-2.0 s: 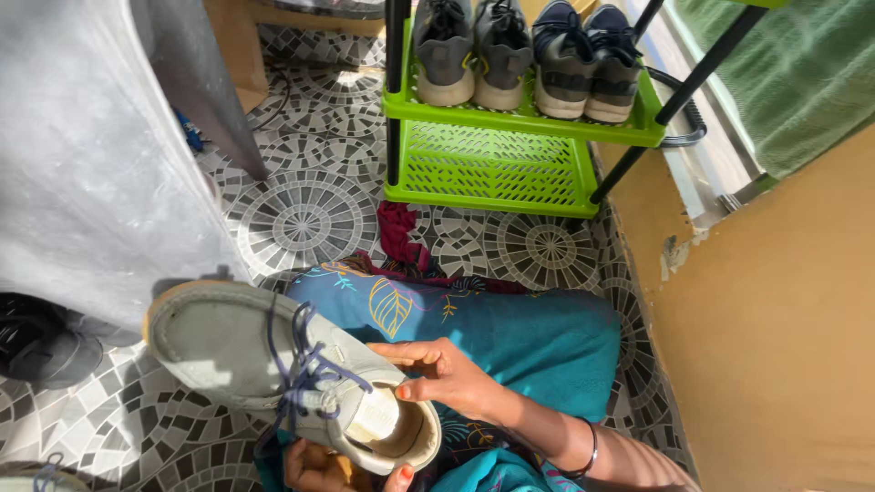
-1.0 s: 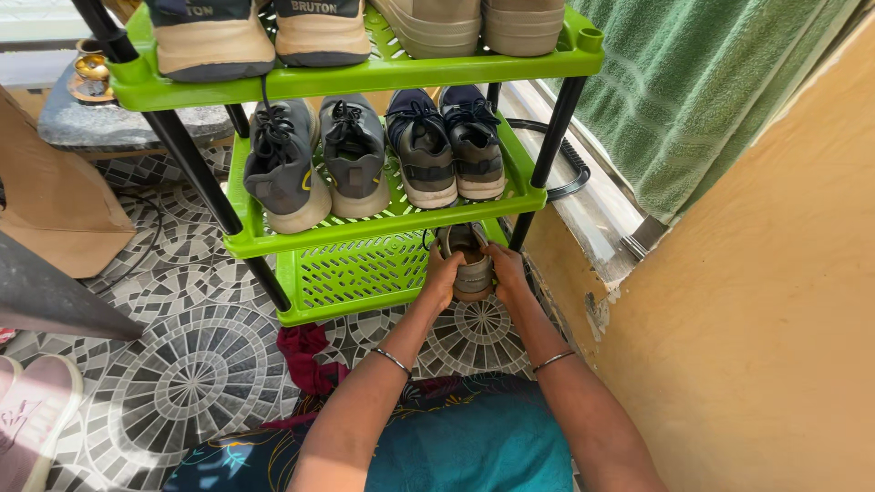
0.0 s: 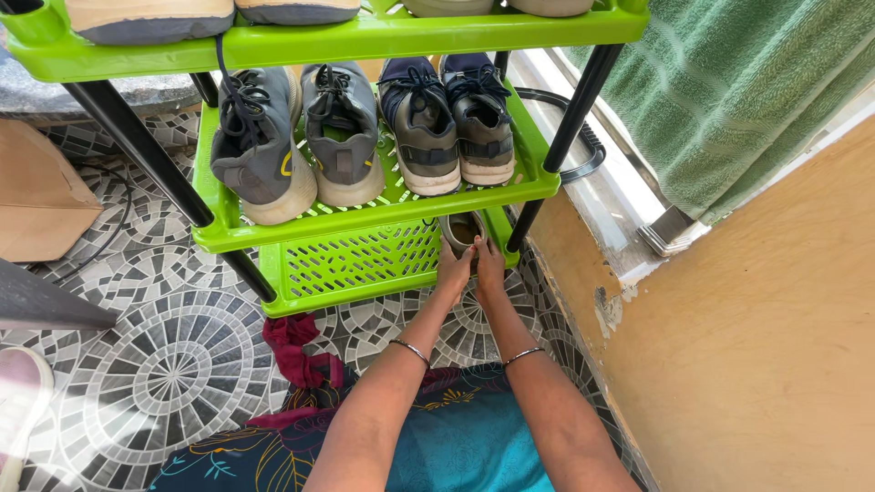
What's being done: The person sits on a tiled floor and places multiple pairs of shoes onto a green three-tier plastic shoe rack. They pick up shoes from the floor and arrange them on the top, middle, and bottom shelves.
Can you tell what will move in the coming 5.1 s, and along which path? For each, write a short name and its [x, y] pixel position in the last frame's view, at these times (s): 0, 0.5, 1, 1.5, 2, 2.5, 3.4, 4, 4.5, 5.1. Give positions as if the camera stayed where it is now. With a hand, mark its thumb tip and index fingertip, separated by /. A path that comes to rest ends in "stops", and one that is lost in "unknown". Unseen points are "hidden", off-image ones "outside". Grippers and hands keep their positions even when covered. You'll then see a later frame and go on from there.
grey shoe with blue laces: [463, 236] [465, 241] [475, 269] stops
grey shoe with blue laces: hidden hidden hidden hidden hidden outside outside outside [454, 451] [415, 275]
left hand: [473, 248]/[440, 237] [469, 251]/[441, 233] [452, 305]/[449, 291] outside/[287, 464] outside outside outside outside [479, 473]/[452, 417] [430, 278]/[402, 251]
right hand: [479, 240]/[476, 235] [479, 242]/[474, 238] [463, 298]/[446, 296] outside/[294, 457] outside outside outside outside [510, 430]/[497, 422] [444, 260]/[435, 259]

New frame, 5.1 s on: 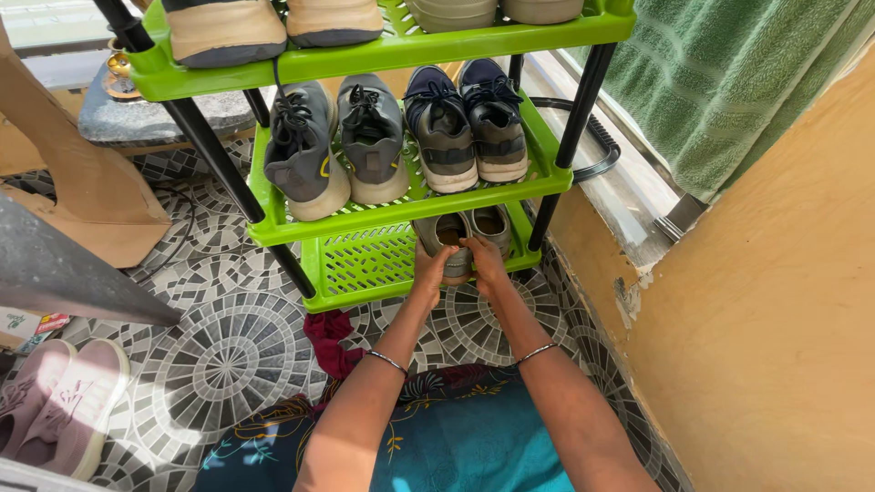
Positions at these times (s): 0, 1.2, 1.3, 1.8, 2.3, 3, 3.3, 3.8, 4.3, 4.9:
grey shoe with blue laces: [443, 246] [429, 277] stops
black lace-up sneaker: outside outside outside outside outside outside outside outside outside [326, 440]
left hand: [455, 249]/[433, 231] [461, 321]/[445, 309] [448, 365]/[433, 346] outside outside outside outside outside outside [398, 429]/[348, 389]
right hand: [467, 240]/[460, 241] [459, 324]/[445, 319] [440, 370]/[426, 369] outside outside outside outside outside outside [434, 423]/[421, 391]

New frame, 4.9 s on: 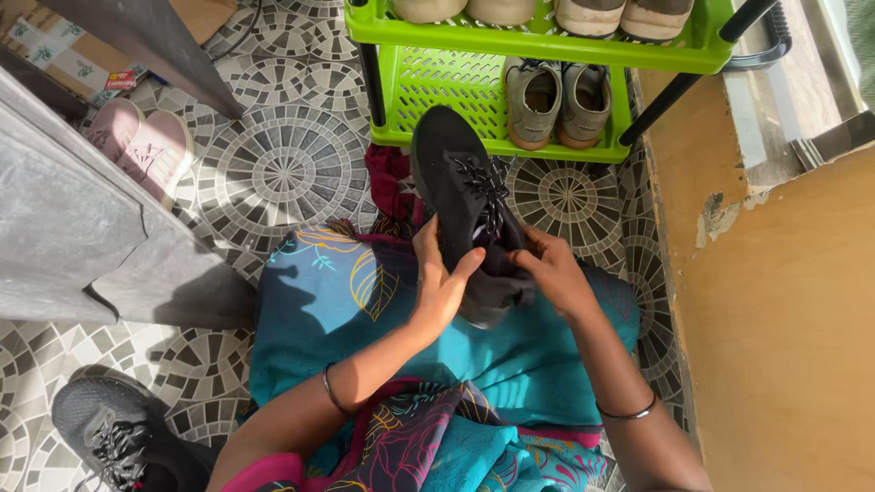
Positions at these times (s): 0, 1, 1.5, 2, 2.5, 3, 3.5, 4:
black lace-up sneaker: [469, 212] [473, 95] [493, 127] stops
left hand: [481, 251]/[439, 210] [460, 102]/[441, 90] [529, 233]/[521, 199] [522, 198]/[512, 157] [497, 230]/[484, 201] [499, 241]/[492, 219] [495, 250]/[487, 248] [379, 160]/[351, 82]
right hand: [511, 255]/[501, 229] [501, 119]/[507, 106] [525, 225]/[510, 197] [532, 199]/[518, 167] [511, 214]/[484, 200] [500, 222]/[475, 210] [482, 232]/[461, 224] [558, 190]/[537, 177]

